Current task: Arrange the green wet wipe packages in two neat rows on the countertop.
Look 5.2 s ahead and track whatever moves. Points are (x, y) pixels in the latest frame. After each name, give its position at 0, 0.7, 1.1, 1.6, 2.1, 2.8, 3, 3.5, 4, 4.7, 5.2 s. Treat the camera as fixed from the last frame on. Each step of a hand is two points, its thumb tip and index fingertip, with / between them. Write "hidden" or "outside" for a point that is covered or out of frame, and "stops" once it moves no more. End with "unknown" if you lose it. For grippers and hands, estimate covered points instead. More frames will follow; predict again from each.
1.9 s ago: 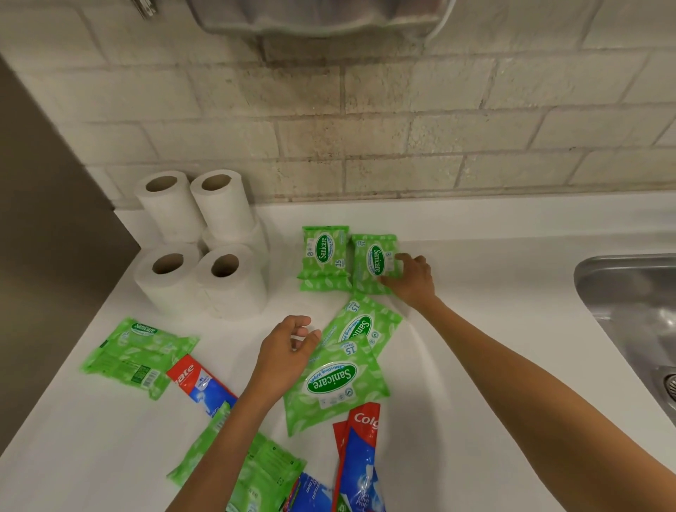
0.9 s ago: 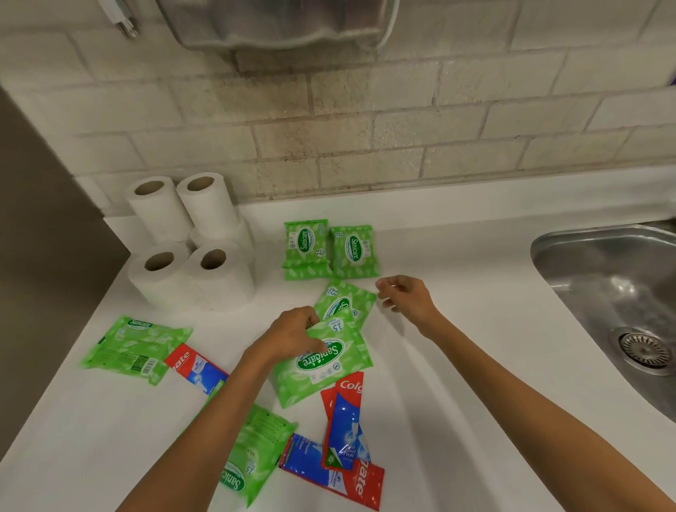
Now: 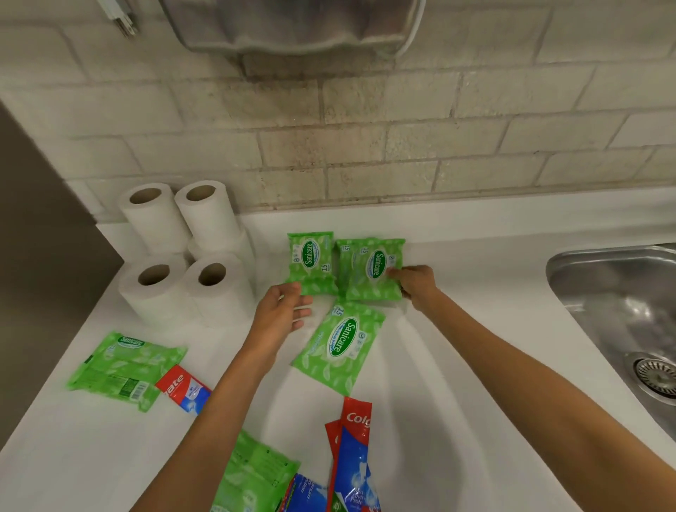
green Sanicare wet wipe pack: (376, 269) (358, 260) (353, 258) (361, 258) (361, 258) (361, 258) (361, 258) hidden hidden hidden hidden
green Sanicare wet wipe pack: (340, 344) (340, 344) (340, 344) (342, 341) (350, 341) (352, 295) (364, 288) (362, 255) (360, 260) (360, 259) (363, 253)
left hand: (297, 283)/(301, 284) (294, 300)/(299, 302) (292, 307)/(297, 309) (330, 336)/(308, 323) (358, 351)/(317, 328) (328, 283)/(326, 277) (327, 281)/(318, 276) (282, 306)/(275, 294) (306, 310)/(301, 300) (309, 314)/(301, 303) (289, 356)/(285, 334)
right hand: (385, 274)/(396, 280) (359, 290)/(377, 262) (359, 291)/(373, 261) (370, 288)/(386, 264) (380, 298)/(383, 299) (364, 305)/(363, 304) (379, 292)/(380, 291) (373, 260)/(381, 258) (360, 293)/(372, 261) (361, 286)/(371, 255) (316, 307)/(321, 287)

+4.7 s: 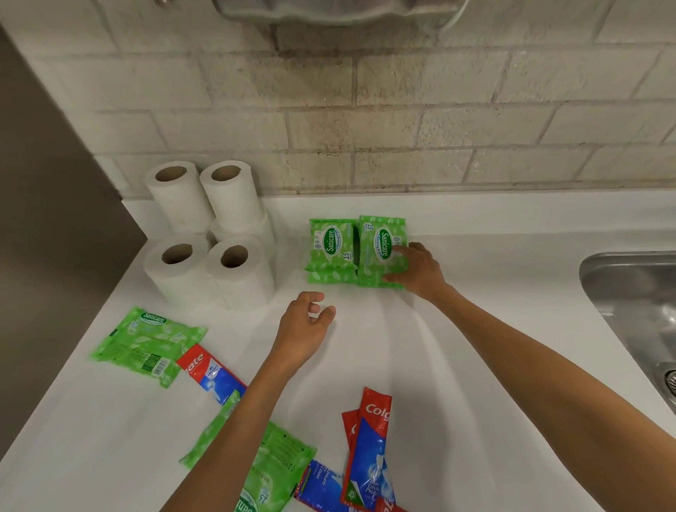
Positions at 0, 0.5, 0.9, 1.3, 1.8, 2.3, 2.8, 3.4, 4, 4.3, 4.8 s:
green Sanicare wet wipe pack: (266, 460) (266, 460) (253, 502) outside outside (310, 454) (345, 354) (334, 247) stops
left hand: (330, 303)/(322, 291) (309, 344)/(305, 322) (261, 475)/(286, 403) (247, 499)/(280, 414) (237, 457)/(252, 431) (287, 447)/(297, 418) (278, 387)/(292, 366) (258, 357)/(266, 332) (270, 357)/(281, 339) (263, 358)/(275, 342) (262, 354)/(269, 337)
right hand: (382, 277)/(394, 246) (338, 296)/(343, 277) (333, 342)/(338, 327) (337, 372)/(340, 358) (321, 386)/(324, 396) (333, 385)/(318, 392) (354, 339)/(348, 330) (340, 241)/(354, 240) (339, 283)/(344, 241) (337, 271)/(339, 237) (337, 269)/(340, 233)

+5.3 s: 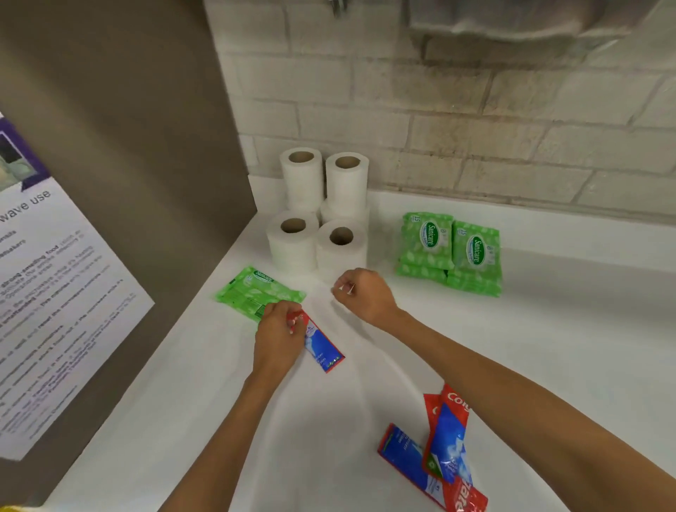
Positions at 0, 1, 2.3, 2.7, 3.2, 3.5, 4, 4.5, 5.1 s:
green Sanicare wet wipe pack: (259, 293) (253, 305) (372, 314) (430, 293) (493, 280) (489, 253) (477, 248) stops
left hand: (296, 317)/(297, 308) (224, 333)/(223, 322) (354, 318)/(351, 305) (415, 301)/(409, 299) (470, 283)/(478, 289) (433, 284)/(434, 283) (415, 294)/(413, 286) (413, 297)/(412, 289) (425, 315)/(422, 304)
right hand: (334, 290)/(336, 291) (265, 314)/(283, 301) (387, 279)/(380, 311) (459, 274)/(451, 287) (500, 289)/(491, 290) (506, 260)/(506, 265) (486, 255)/(496, 264) (491, 257)/(504, 256) (490, 260)/(505, 259)

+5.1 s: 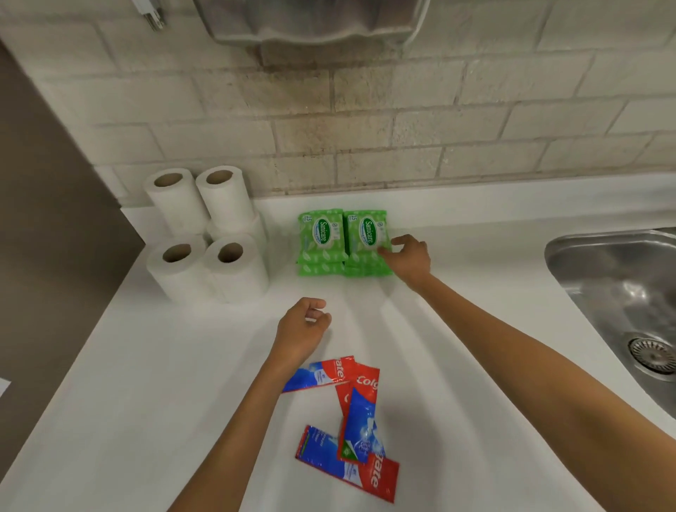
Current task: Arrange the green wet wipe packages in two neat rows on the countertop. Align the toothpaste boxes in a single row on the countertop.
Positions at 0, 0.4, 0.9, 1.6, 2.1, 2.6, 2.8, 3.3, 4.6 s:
red and blue Colgate toothpaste sachet: (319, 374) (329, 372) (325, 373) (437, 284) (446, 266) (440, 261) (439, 260) (428, 245) (429, 245)
red and blue Colgate toothpaste sachet: (359, 413) (359, 413) (359, 413) (359, 413) (359, 413) (359, 413) (359, 413) (359, 413) (359, 395)
left hand: (325, 312)/(323, 302) (328, 370)/(320, 342) (326, 375)/(317, 364) (431, 271)/(425, 270) (408, 283)/(400, 279) (410, 291)/(406, 284) (408, 297)/(407, 290) (385, 299)/(386, 292) (367, 362)/(361, 356)
right hand: (378, 246)/(394, 241) (371, 308)/(379, 305) (395, 336)/(396, 333) (444, 296)/(445, 302) (452, 271)/(450, 268) (445, 280)/(448, 267) (442, 280)/(439, 269) (432, 263)/(428, 254) (408, 308)/(405, 304)

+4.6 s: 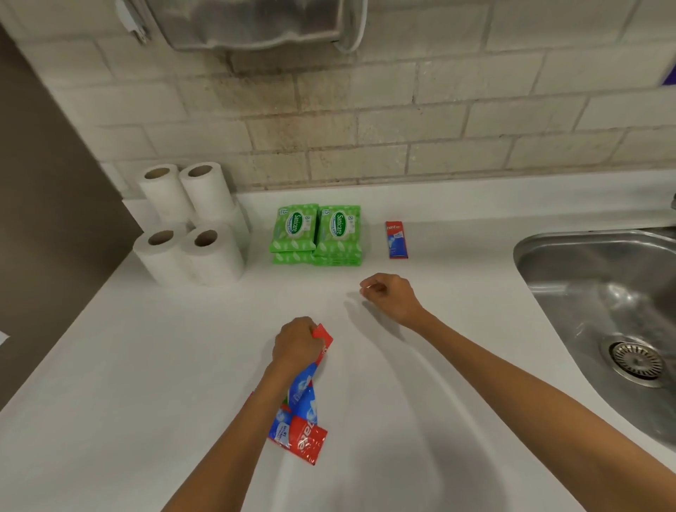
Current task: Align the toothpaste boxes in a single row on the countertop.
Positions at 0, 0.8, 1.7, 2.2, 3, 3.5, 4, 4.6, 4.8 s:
red and blue Colgate toothpaste sachet: (307, 367) (409, 267) (416, 241) stops
red and blue Colgate toothpaste sachet: (295, 434) (295, 434) (295, 434) (295, 434) (295, 434) (295, 434) (285, 419) (291, 413) (311, 370)
left hand: (318, 338)/(315, 334) (366, 260)/(361, 258) (352, 274)/(351, 266) (360, 275)/(360, 268) (348, 276)/(345, 270) (283, 332)/(281, 322) (263, 390)/(273, 366) (282, 412)/(283, 391) (294, 376)/(295, 365)
right hand: (363, 291)/(362, 288) (409, 277)/(412, 277) (422, 242)/(431, 239) (416, 251)/(419, 246) (378, 274)/(382, 264) (288, 398)/(305, 351) (277, 440)/(292, 400) (293, 420)/(306, 371) (327, 375)/(350, 339)

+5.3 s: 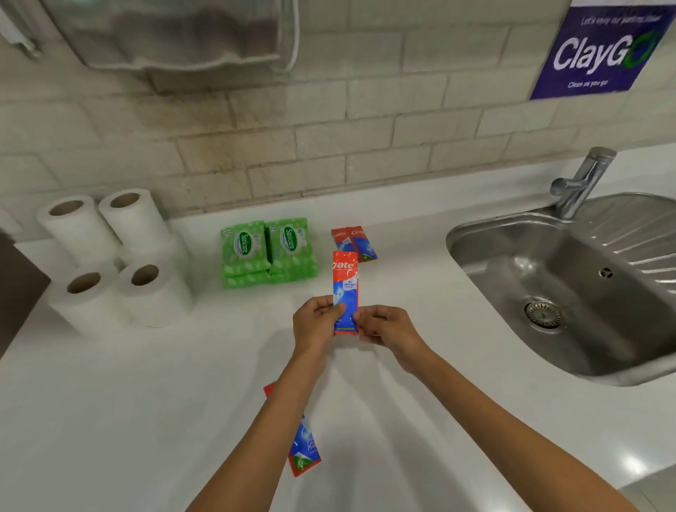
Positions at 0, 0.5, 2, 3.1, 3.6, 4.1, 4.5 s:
red and blue Colgate toothpaste sachet: (345, 292) (391, 238) (379, 233) (369, 251) stops
red and blue Colgate toothpaste sachet: (300, 439) (300, 439) (300, 439) (297, 415) (300, 420) stops
left hand: (342, 305)/(336, 301) (333, 290)/(336, 282) (344, 277)/(344, 271) (303, 412)/(271, 372) (305, 418)/(276, 374) (306, 419)/(281, 376) (305, 417)/(287, 375)
right hand: (354, 315)/(351, 315) (400, 250)/(400, 253) (383, 249)/(384, 240) (323, 358)/(326, 347) (345, 368)/(344, 360) (341, 366)/(342, 358) (318, 371)/(321, 362)

